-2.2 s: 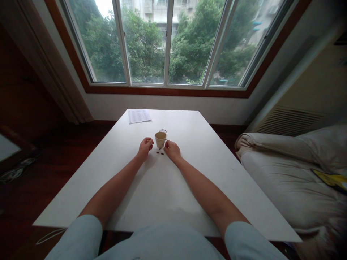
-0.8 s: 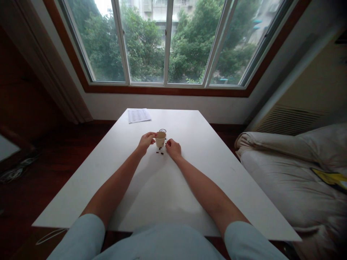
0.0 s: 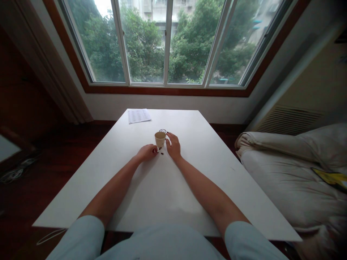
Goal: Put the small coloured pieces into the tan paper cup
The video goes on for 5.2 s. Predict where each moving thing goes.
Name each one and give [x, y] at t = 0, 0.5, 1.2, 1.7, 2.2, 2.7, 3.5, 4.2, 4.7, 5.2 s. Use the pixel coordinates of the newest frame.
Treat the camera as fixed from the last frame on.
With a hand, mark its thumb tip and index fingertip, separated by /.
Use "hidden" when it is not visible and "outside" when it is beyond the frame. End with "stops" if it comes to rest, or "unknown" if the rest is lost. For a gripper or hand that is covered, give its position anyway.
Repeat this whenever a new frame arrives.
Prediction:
small brown piece: [157, 152] [157, 152] [157, 145] [155, 139] [157, 137] hidden hidden hidden hidden hidden
small dark piece: [162, 153] [162, 153] [162, 153] [162, 153] [162, 153] [162, 153] [162, 153] [163, 150] [164, 148] [168, 143]
left hand: [156, 154]/[157, 153] [156, 153]/[158, 153] [157, 146]/[157, 145] [156, 141]/[155, 139] [156, 139]/[157, 137] [157, 138]/[159, 134] [156, 147]/[159, 146] [156, 150]/[159, 148] [157, 153]/[162, 148] [158, 154]/[161, 153]
right hand: [168, 140]/[166, 134] [163, 142]/[161, 135] [172, 138]/[170, 138] [170, 140]/[168, 142] [170, 140]/[168, 141] [170, 140]/[168, 142] [163, 154]/[166, 154] [164, 151]/[165, 150] [165, 149]/[166, 148] [169, 143]/[168, 141]

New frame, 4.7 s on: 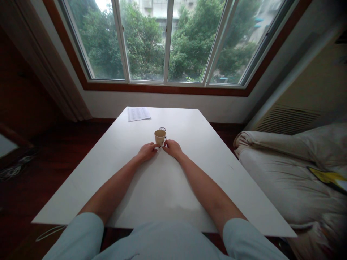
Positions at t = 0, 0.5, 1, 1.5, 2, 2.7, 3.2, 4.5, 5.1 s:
small dark piece: [164, 146] [167, 141] [169, 138] hidden hidden hidden hidden hidden hidden
left hand: [156, 151]/[161, 146] [157, 152]/[160, 151] [158, 152]/[160, 152] [157, 150]/[159, 151] [156, 148]/[158, 148] [151, 141]/[152, 141] [150, 138]/[151, 137] [156, 143]/[157, 134] [147, 140]/[149, 137]
right hand: [164, 147]/[165, 146] [169, 142]/[168, 140] [171, 139]/[169, 139] [168, 138]/[167, 132] [163, 141]/[162, 132] [167, 139]/[166, 134] [171, 137]/[169, 135] [168, 139]/[166, 140] [162, 147]/[160, 146]

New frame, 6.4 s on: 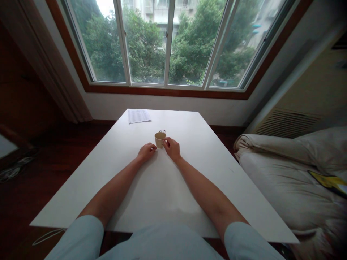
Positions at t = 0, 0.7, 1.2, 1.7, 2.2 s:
tan paper cup: [160, 139] [160, 139] [163, 140] [169, 138] [181, 134]
left hand: [155, 149]/[157, 150] [152, 148]/[154, 142] [155, 150]/[157, 139] [156, 152]/[159, 145] [156, 152]/[159, 150]
right hand: [165, 142]/[164, 141] [164, 142]/[167, 135] [161, 146]/[164, 138] [167, 142]/[172, 137] [181, 139]/[183, 139]

